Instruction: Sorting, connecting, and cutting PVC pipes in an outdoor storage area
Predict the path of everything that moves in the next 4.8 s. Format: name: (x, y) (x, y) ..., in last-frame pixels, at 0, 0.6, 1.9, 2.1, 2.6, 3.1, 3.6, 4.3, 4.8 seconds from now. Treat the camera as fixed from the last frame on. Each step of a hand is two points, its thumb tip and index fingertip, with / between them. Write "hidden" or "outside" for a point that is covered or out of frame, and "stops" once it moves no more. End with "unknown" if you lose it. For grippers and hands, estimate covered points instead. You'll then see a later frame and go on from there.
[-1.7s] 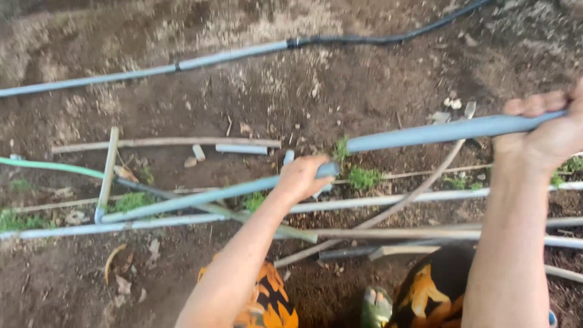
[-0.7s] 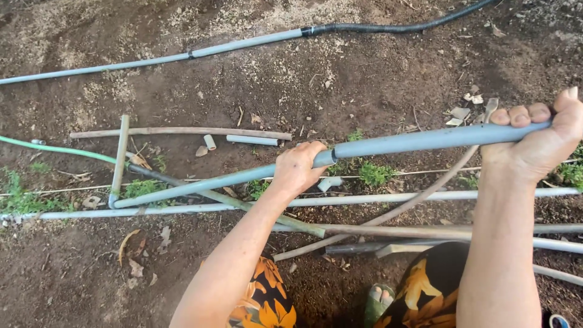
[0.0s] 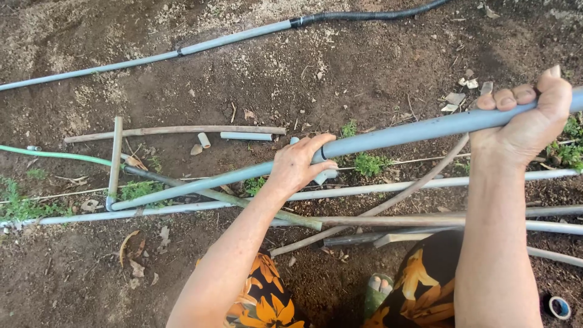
long blue PVC pipe with elbow and riser: (219, 180) (217, 179) (215, 176) (215, 175) (213, 174) (211, 178) (209, 182) (232, 182) (217, 183)
long straight grey-blue PVC pipe: (455, 124) (456, 122) (450, 120) (450, 121) (499, 105) (484, 109) (447, 167) (439, 183) (417, 189)
left hand: (334, 163)/(334, 136) (332, 156)/(331, 142) (336, 165)/(335, 141) (336, 164)/(331, 141) (327, 157)/(315, 151) (321, 162)/(311, 153) (329, 199)/(318, 191) (327, 206)/(316, 197) (330, 207)/(321, 195)
right hand: (555, 76)/(544, 95) (557, 76)/(543, 94) (540, 73)/(533, 84) (524, 71)/(519, 92) (474, 86)/(475, 88) (446, 103)/(448, 107) (418, 159)/(426, 173) (382, 181)/(382, 188) (383, 187)/(387, 197)

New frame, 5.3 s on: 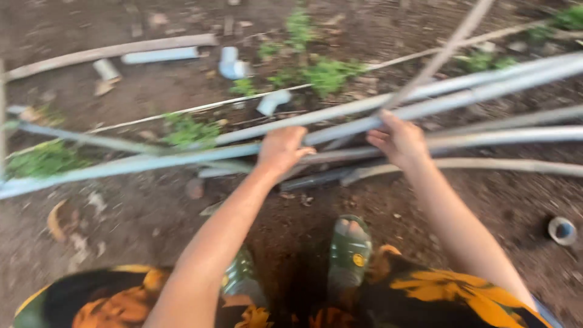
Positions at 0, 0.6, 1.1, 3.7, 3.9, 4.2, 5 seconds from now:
long blue PVC pipe with elbow and riser: (155, 162) (165, 158) (149, 158) (174, 151) stops
long straight grey-blue PVC pipe: (442, 104) (450, 100) (421, 113) (415, 109) stops
small grey PVC coupling: (107, 71) (107, 71) (107, 71) (130, 65) (123, 65) (115, 13) (285, 120)
left hand: (313, 154)/(303, 135) (308, 153)/(298, 137) (312, 155)/(303, 139) (159, 72)/(151, 71) (159, 70)/(147, 70) (156, 40)/(144, 26) (299, 136)/(303, 135)

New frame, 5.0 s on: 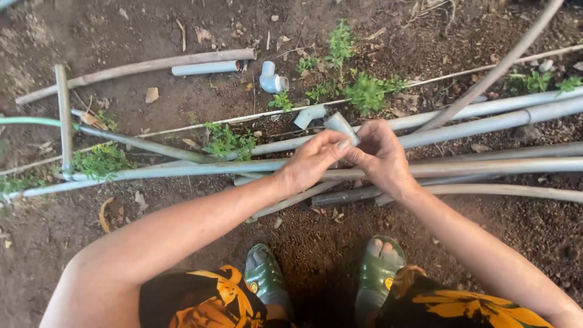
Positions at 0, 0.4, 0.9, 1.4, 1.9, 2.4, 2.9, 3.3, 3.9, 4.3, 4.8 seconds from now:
long blue PVC pipe with elbow and riser: (205, 169) (203, 165) (201, 166) (200, 165) (202, 165) (201, 166) (199, 165) (200, 167) (198, 176) stops
small grey PVC coupling: (342, 128) (363, 155) (352, 161) (349, 158) (345, 159) (342, 162) (341, 165) (344, 174) (333, 186) (335, 187) (340, 183)
left hand: (348, 144)/(349, 142) (319, 166)/(317, 147) (305, 164)/(308, 149) (305, 163)/(306, 148) (306, 165)/(307, 148) (302, 166)/(303, 149) (301, 167)/(303, 149) (304, 172)/(307, 152) (303, 186)/(309, 167) stops
right hand: (343, 149)/(360, 133) (363, 170)/(367, 143) (361, 173)/(354, 149) (364, 164)/(357, 144) (363, 162)/(354, 145) (362, 164)/(353, 148) (359, 172)/(349, 151) (351, 182)/(345, 153) (350, 189)/(339, 165) (341, 197)/(334, 168) (345, 192)/(339, 173)

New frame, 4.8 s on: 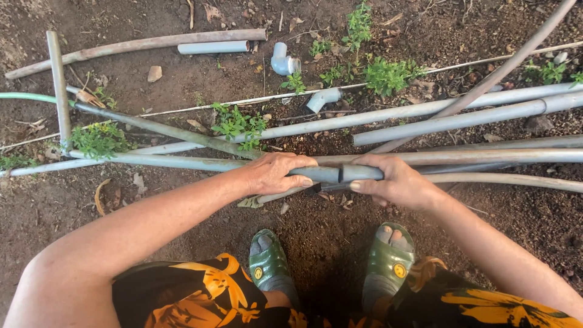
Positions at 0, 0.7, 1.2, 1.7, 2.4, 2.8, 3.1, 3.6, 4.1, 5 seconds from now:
long blue PVC pipe with elbow and riser: (205, 164) (207, 159) (191, 149) (192, 149) (193, 149) stops
small grey PVC coupling: (362, 173) (369, 183) (388, 154) (385, 157) (379, 158) (369, 168) (373, 162) (381, 152) (383, 141) (373, 137)
short light-blue PVC pipe offcut: (213, 47) (213, 47) (213, 47) (213, 47) (213, 47) (213, 47) (213, 47) (213, 47) (217, 51) (244, 33)
left hand: (311, 181)/(318, 161) (317, 173)/(323, 155) (293, 155)/(298, 140) (294, 160)/(296, 145) (297, 161)/(296, 147) (298, 159)/(296, 146) (298, 159)/(296, 146) (279, 117)/(278, 109) (238, 72)/(232, 53) (260, 50)/(253, 35)
right hand: (356, 186)/(350, 167) (373, 196)/(360, 173) (378, 160)/(389, 146) (373, 166)/(389, 151) (374, 167)/(381, 160) (368, 179)/(374, 170) (372, 170)/(378, 165) (382, 164)/(389, 158) (395, 163)/(397, 163) (384, 156)/(389, 153)

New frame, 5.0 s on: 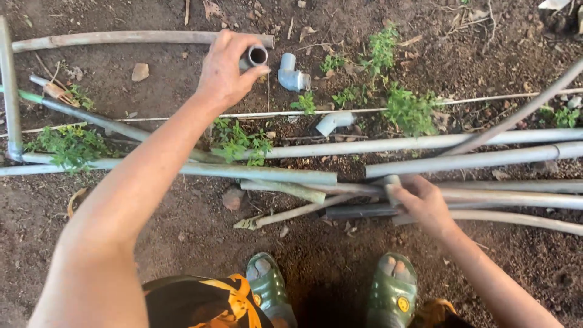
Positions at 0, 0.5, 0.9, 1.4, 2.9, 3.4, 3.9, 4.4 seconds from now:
long blue PVC pipe with elbow and riser: (184, 169) (184, 169) (184, 169) (179, 187) (183, 170) (175, 167) (170, 170) (147, 165)
small grey PVC coupling: (394, 190) (320, 176) stops
short light-blue PVC pipe offcut: (253, 57) (372, 196) (381, 216) (377, 233) (402, 213) (379, 216) (375, 216) (370, 216)
left hand: (264, 68)/(259, 51) (353, 176)/(350, 145) (310, 192)/(317, 158) (307, 205)/(311, 187) (300, 178)/(304, 156) (284, 179)/(289, 161) (285, 182)/(288, 162) (248, 166)/(256, 153)
right hand: (391, 190)/(394, 183) (365, 196)/(381, 160) (383, 220)/(386, 191) (393, 222)/(387, 198) (393, 217)/(402, 196) (383, 227)/(388, 206) (383, 228)/(388, 205) (381, 224)/(383, 200)

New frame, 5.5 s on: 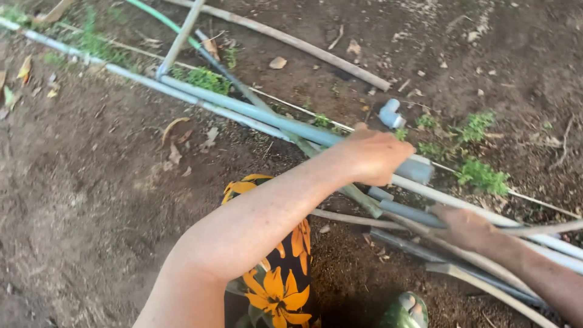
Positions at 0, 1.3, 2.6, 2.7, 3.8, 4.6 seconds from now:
long blue PVC pipe with elbow and riser: (278, 121) (277, 133) (279, 138) (277, 135) (342, 167) (329, 107)
short light-blue PVC pipe offcut: (412, 213) (395, 214) stops
left hand: (379, 170)/(389, 170) (381, 195)/(383, 187) (372, 172)/(383, 147) (372, 168)/(383, 146) (376, 173)/(382, 150) (378, 174)/(385, 154)
right hand: (429, 231)/(428, 221) (401, 212)/(398, 199) (426, 236)/(426, 227) (427, 235)/(421, 218) (432, 228)/(437, 220) (495, 148)/(491, 119)

